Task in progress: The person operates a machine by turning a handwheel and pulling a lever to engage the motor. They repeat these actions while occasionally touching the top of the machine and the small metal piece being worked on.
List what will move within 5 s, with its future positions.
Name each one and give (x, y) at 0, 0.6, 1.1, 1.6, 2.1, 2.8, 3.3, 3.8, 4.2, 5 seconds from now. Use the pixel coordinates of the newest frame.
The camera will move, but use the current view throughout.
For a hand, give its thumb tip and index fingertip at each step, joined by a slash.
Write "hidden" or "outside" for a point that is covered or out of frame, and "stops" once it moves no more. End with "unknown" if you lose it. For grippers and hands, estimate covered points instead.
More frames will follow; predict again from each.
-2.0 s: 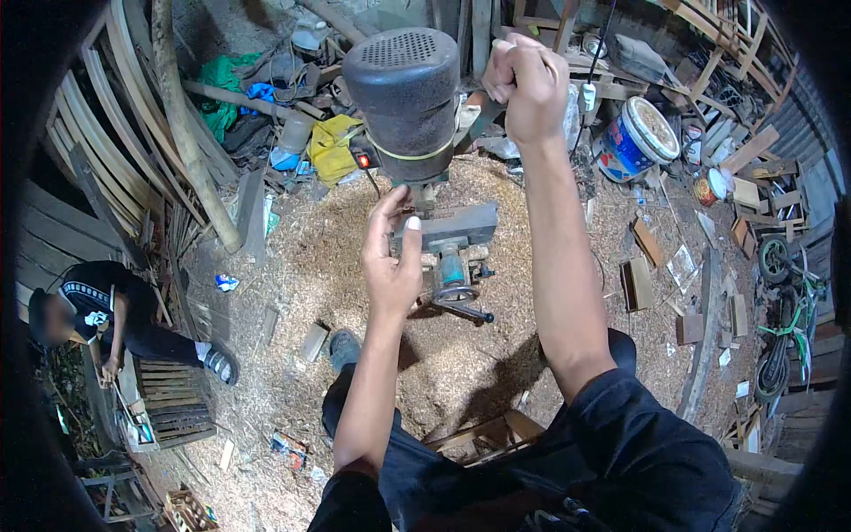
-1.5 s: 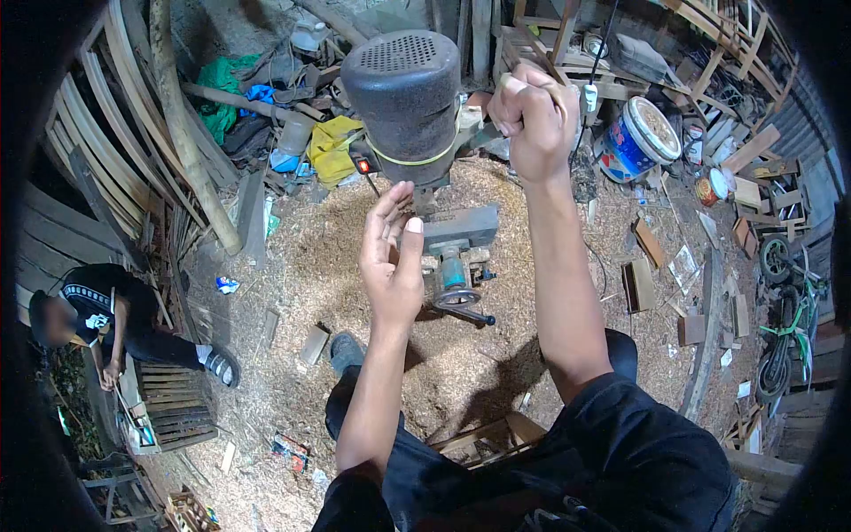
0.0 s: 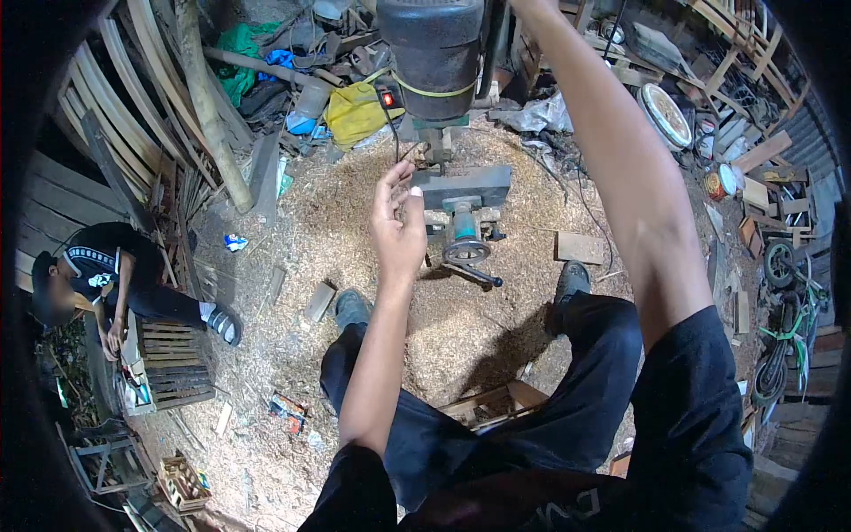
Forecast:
long green feed lever with black grip: (495, 40) (487, 71) (487, 71) (487, 71) (487, 71) (487, 71) (487, 71) (487, 71) (487, 71) (491, 2)
short metal lever with black ball knob: (475, 274) (475, 274) (475, 274) (477, 275) (477, 273) (435, 275) (429, 272) (423, 272) stops
round metal handwheel: (465, 251) (465, 251) (465, 251) (465, 251) (465, 251) (465, 251) (443, 253) stops
dark cylindrical motor head: (432, 53) (437, 76) stops
gray sliding vise table with wood block: (463, 185) (463, 185) (463, 185) (463, 185) (463, 185) (463, 185) (437, 189) (435, 190) (444, 186) (444, 186)
left hand: (417, 188)/(405, 161) (435, 219)/(422, 193) (458, 259)/(444, 236) (459, 263)/(442, 234) (456, 263)/(438, 236) (418, 268)/(417, 270) (426, 281)/(419, 277) (412, 280)/(404, 280) (415, 265)/(409, 259) (468, 23)/outside
right hand: outside (507, 94)/(505, 86) (500, 264)/(503, 260) (493, 275)/(492, 282) (495, 270)/(496, 279) (461, 259)/(441, 266) (467, 262)/(446, 269) (484, 263)/(460, 271) (487, 236)/(468, 248) outside

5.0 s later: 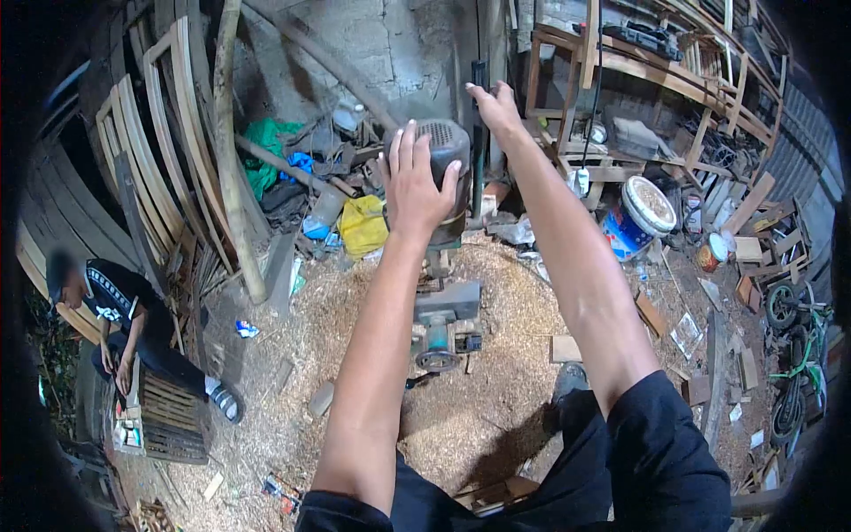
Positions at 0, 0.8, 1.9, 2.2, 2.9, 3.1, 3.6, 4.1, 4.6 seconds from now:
long green feed lever with black grip: (479, 133) (487, 172) (491, 210) (488, 219) (492, 216) (489, 185) (477, 174) stops
dark cylindrical motor head: (436, 170) (434, 180) (431, 189) (434, 191) (434, 188) (435, 180) stops
left hand: (454, 165)/(426, 132) (447, 206)/(418, 151) (414, 277)/(409, 253) (430, 247)/(411, 203) (440, 225)/(415, 183) (439, 220)/(415, 177) (415, 307)/(404, 281) (412, 384)/(409, 386) (407, 386)/(405, 384)
right hand: (469, 81)/(494, 84) (473, 81)/(488, 115) (501, 159)/(507, 195) (505, 176)/(506, 209) (508, 176)/(503, 202) (502, 98)/(491, 118) (474, 241)/(473, 239) (452, 360)/(450, 349) (449, 358)/(449, 351)

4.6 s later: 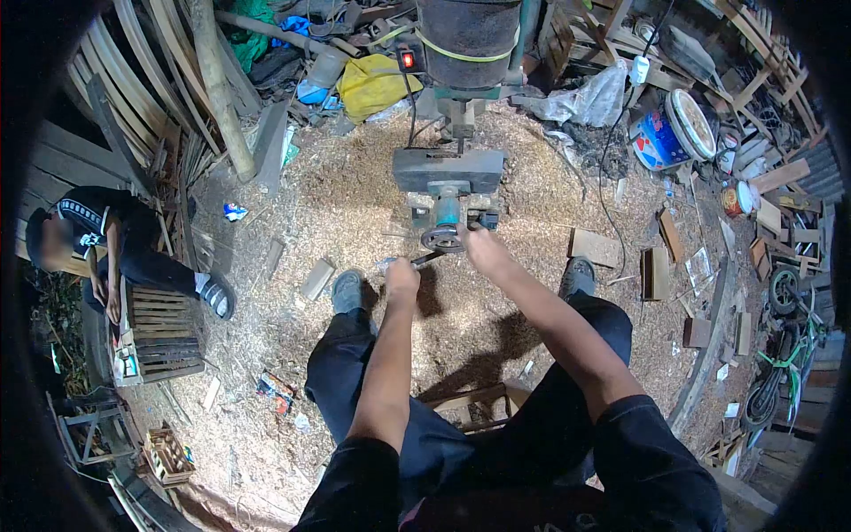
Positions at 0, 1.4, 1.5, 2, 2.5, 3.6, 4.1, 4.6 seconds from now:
long green feed lever with black grip: (521, 32) outside outside outside (553, 17) (551, 44) (559, 41) outside
dark cylindrical motor head: (468, 35) (468, 35) (468, 35) (471, 10) (470, 18) (475, 18) (473, 10) (464, 7)
gray sliding vise table with wood block: (448, 169) (472, 164) stops
left hand: (410, 268)/(408, 265) outside outside outside (497, 15)/outside (509, 57)/outside (505, 58)/outside (507, 38)/outside
right hand: (464, 240)/(465, 230) outside outside unknown

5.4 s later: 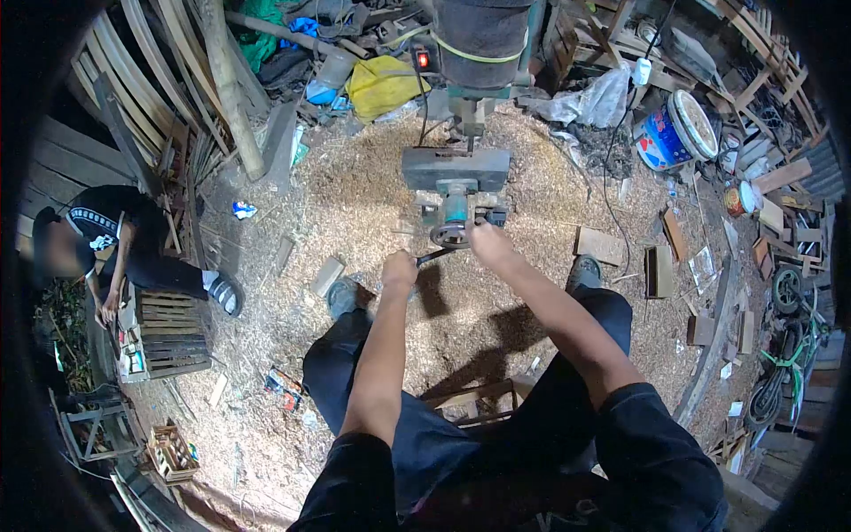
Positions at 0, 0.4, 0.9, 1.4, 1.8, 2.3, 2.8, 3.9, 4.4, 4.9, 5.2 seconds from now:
long green feed lever with black grip: (532, 35) (532, 35) (532, 35) (532, 35) (532, 35) outside outside (561, 64) (548, 69) (537, 16) (537, 16)
dark cylindrical motor head: (480, 35) (480, 35) (480, 35) (480, 35) (480, 35) (480, 35) (488, 3) (484, 13) (482, 11) (479, 54) (479, 54)
left hand: (413, 259)/(406, 257) (415, 262)/(409, 264) (417, 267)/(410, 267) (428, 191)/(421, 174) outside outside (529, 3)/outside (520, 50)/outside (515, 51)/outside (509, 42)/outside (423, 190)/(398, 165)
right hand: (474, 234)/(474, 228) (468, 235)/(471, 227) (469, 235)/(470, 230) (499, 179)/(495, 172) outside outside outside (609, 10)/(602, 47) (604, 51)/(598, 81) outside (483, 220)/(482, 195)

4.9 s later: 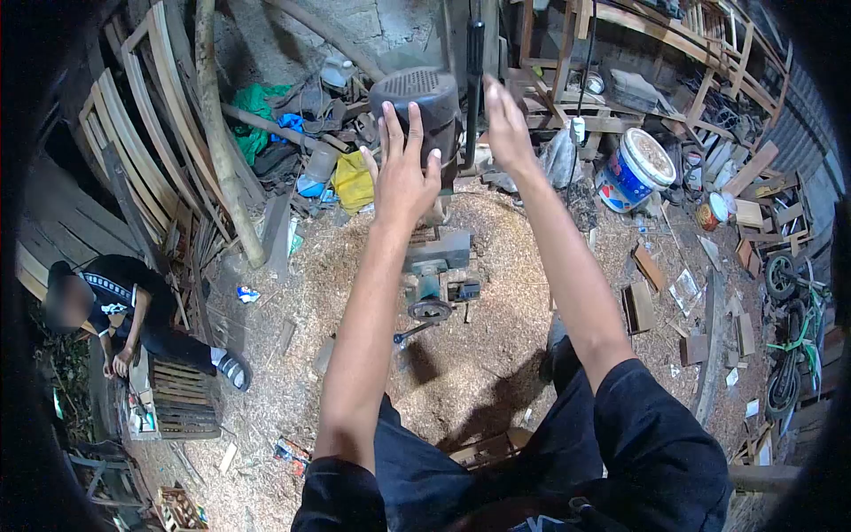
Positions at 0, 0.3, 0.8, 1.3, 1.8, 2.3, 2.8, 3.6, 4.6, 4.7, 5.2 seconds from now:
long green feed lever with black grip: (473, 93) (473, 93) (473, 93) (473, 93) (473, 93) (473, 93) (473, 93) (474, 95) (481, 139) (478, 142) (471, 156)
left hand: (434, 155)/(410, 106) (395, 275)/(374, 256) (395, 346)/(390, 339) (401, 344)/(396, 348) (402, 345)/(396, 349) (395, 312)/(391, 302) (442, 118)/(405, 82) (444, 114)/(417, 90) (445, 172)/(413, 125) (446, 172)/(414, 126) (437, 172)/(416, 129)
right hand: (492, 96)/(486, 83) (449, 293)/(447, 272) (448, 308)/(435, 292) (446, 311)/(437, 295) (447, 310)/(431, 295) (447, 290)/(443, 282) (478, 107)/(480, 98) outside/(455, 32) (484, 78)/(489, 109) (488, 87)/(493, 118) (490, 146)/(491, 164)

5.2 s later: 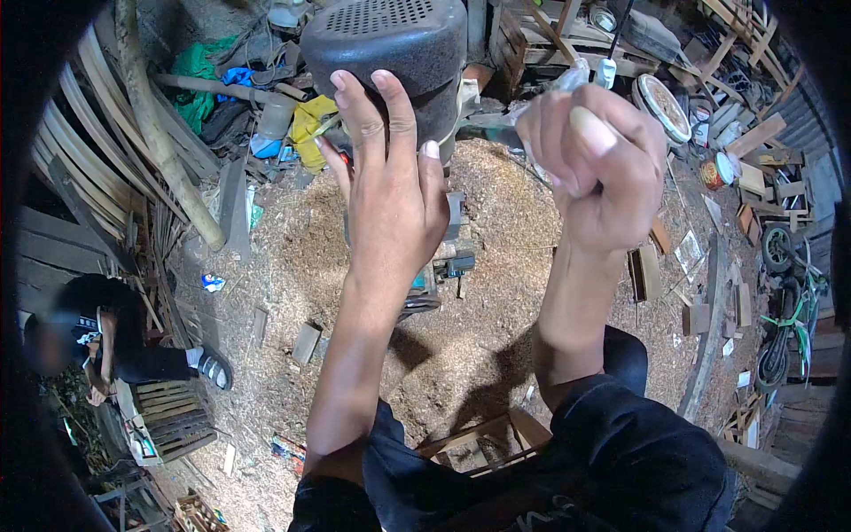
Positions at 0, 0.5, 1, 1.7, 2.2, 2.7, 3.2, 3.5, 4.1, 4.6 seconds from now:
long green feed lever with black grip: (503, 122) (508, 130) (485, 1) (485, 1) (485, 1) (485, 1) (485, 1) (485, 1) outside outside
dark cylindrical motor head: (391, 72) (387, 72) (395, 111) (395, 111) (395, 111) (395, 111) (395, 111) (395, 111) (395, 111) (386, 54)
gray sliding vise table with wood block: (449, 217) (449, 217) (449, 217) (413, 213) (410, 214) (404, 218) (417, 225) stops
left hand: (428, 147)/(383, 68) (421, 143)/(379, 63) (401, 178)/(348, 103) (385, 331)/(380, 329) (385, 328)/(383, 329) (380, 329)/(376, 319) (348, 176)/(280, 110) (444, 29)/outside (447, 26)/outside (445, 43)/outside
right hand: (573, 119)/(564, 156) (585, 76)/(561, 125) (475, 151)/(475, 131) (428, 301)/(414, 285) (430, 303)/(412, 289) (420, 305)/(411, 291) (531, 134)/(518, 116) outside outside outside

